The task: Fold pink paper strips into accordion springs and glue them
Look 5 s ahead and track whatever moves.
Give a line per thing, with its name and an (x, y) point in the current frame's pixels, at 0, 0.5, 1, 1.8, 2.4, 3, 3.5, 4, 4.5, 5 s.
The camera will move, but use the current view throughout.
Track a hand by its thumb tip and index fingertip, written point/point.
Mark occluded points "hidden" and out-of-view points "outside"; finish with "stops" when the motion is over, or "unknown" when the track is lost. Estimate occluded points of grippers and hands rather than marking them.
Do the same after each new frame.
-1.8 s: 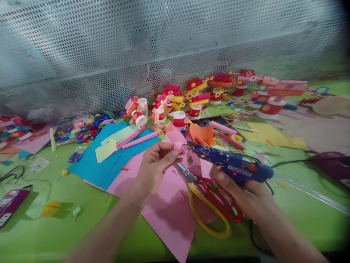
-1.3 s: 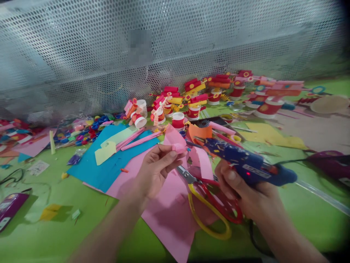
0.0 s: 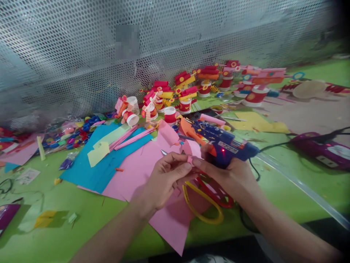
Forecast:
blue hot glue gun: (224, 145) (220, 145) (223, 147) (224, 144) (225, 143) (277, 140) (307, 148) (345, 159) (319, 160) outside
small folded pink paper spring: (190, 159) (188, 158) (190, 160) (193, 165) (193, 162) (184, 157) (195, 149) (248, 167) (255, 177) (215, 141)
left hand: (194, 165)/(190, 161) (187, 158)/(187, 157) (189, 162)/(188, 159) (197, 166)/(193, 165) (200, 169)/(193, 164) (188, 162)/(183, 159) (198, 153)/(201, 151) (240, 170)/(253, 170) (252, 178)/(254, 177) (213, 138)/(213, 140)
right hand: (192, 161)/(203, 159) (192, 161)/(195, 155) (193, 162)/(198, 160) unknown

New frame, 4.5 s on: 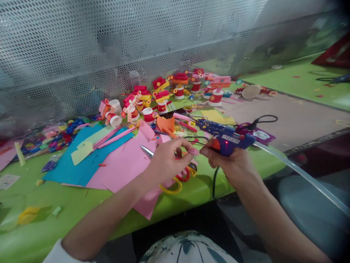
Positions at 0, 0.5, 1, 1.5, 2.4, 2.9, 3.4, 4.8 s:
blue hot glue gun: (225, 136) (253, 138) (244, 138) (243, 137) (216, 136) (222, 135) (228, 135) (204, 137)
small folded pink paper spring: (195, 152) (180, 133) (183, 134) (181, 141) stops
left hand: (193, 153)/(194, 152) (179, 131)/(180, 132) (181, 135)/(184, 133) (172, 135)/(176, 130) (149, 159)/(154, 159) (132, 149)/(134, 147) (112, 139)/(113, 133) (112, 141)/(113, 140)
right hand: (200, 149)/(208, 147) (225, 146)/(230, 148) (221, 144)/(226, 147) (212, 146)/(221, 147) (194, 143)/(204, 144) unknown

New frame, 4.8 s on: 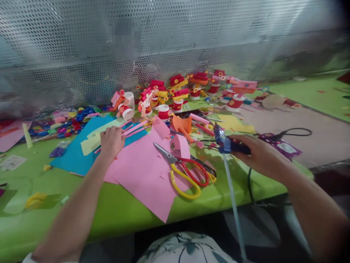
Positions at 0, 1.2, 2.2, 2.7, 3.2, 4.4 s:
blue hot glue gun: (226, 142) (238, 142) stops
long pink paper strip: (125, 127) (127, 121) (67, 119) (70, 120) (95, 124) (136, 130)
long pink paper strip: (136, 127) (136, 127) (136, 127) (136, 127) (107, 115) (134, 133)
left hand: (124, 134)/(124, 133) (130, 129)/(131, 129) (108, 121)/(109, 122) (104, 125)/(103, 126) (126, 130)/(125, 130) (150, 147)/(148, 147)
right hand: (232, 149)/(227, 137) (167, 138)/(167, 141) (150, 132)/(151, 136) unknown

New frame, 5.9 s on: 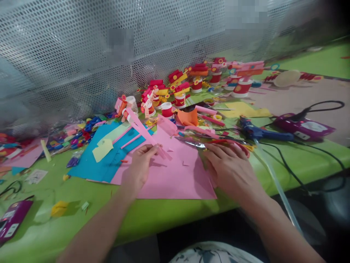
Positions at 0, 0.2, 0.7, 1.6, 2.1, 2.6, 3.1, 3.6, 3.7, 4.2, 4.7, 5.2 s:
long pink paper strip: (147, 134) (139, 131) (133, 132) (130, 131) (130, 131) (139, 130) (143, 120) (141, 124) (140, 123) (142, 123) (141, 125) (149, 124)
long pink paper strip: (149, 139) (142, 136) (134, 140) (135, 137) (133, 135) (140, 137) (134, 129) (128, 132) (126, 135) (128, 138) (120, 136) (134, 143)
large pink paper sheet: (175, 172) (168, 175) stops
yellow-handled scissors: (213, 149) (220, 159) stops
left hand: (160, 146)/(158, 149) (154, 142)/(153, 144) (152, 142)/(151, 143) (150, 140)/(149, 140) (149, 137)/(150, 141) (154, 139)/(156, 145) (153, 139)/(140, 144) (149, 137)/(155, 145) (150, 137)/(156, 145) (156, 141)/(158, 146) (113, 135)/(116, 124) (143, 145)/(151, 131)
right hand: (208, 157)/(200, 153) (187, 156)/(180, 150) (159, 140)/(151, 138) (160, 129)/(157, 129) (162, 141)/(166, 150) (159, 144)/(163, 152) (159, 143)/(164, 150) (158, 142)/(163, 150) (160, 142)/(163, 149) (160, 144)/(164, 150) (159, 142)/(160, 142) (165, 138)/(164, 137)

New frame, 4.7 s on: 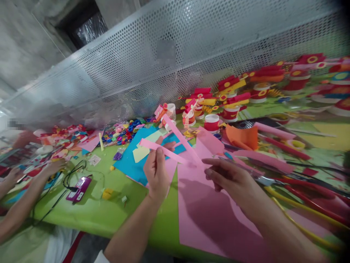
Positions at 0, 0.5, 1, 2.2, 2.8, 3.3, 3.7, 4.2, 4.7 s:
long pink paper strip: (184, 141) (195, 143) (201, 148) (196, 128) (212, 134) (214, 133) stops
long pink paper strip: (167, 153) (177, 162) (174, 161) (159, 162) (169, 165) (166, 164) (172, 160) (171, 160) (168, 160)
left hand: (160, 149)/(162, 138) (185, 163)/(197, 152) (196, 172)/(205, 166) (200, 167)/(197, 166) (206, 171)/(204, 170) (207, 171)/(205, 171) (199, 167)/(203, 169) (203, 170)/(205, 176) (204, 169)/(206, 174)
right hand: (206, 167)/(204, 163) (215, 164)/(212, 162) (221, 158)/(222, 160) (206, 167)/(203, 161) (208, 165)/(207, 170) (208, 165)/(207, 170) (205, 170)/(207, 171) (205, 172)/(206, 170) (207, 171)/(207, 168)

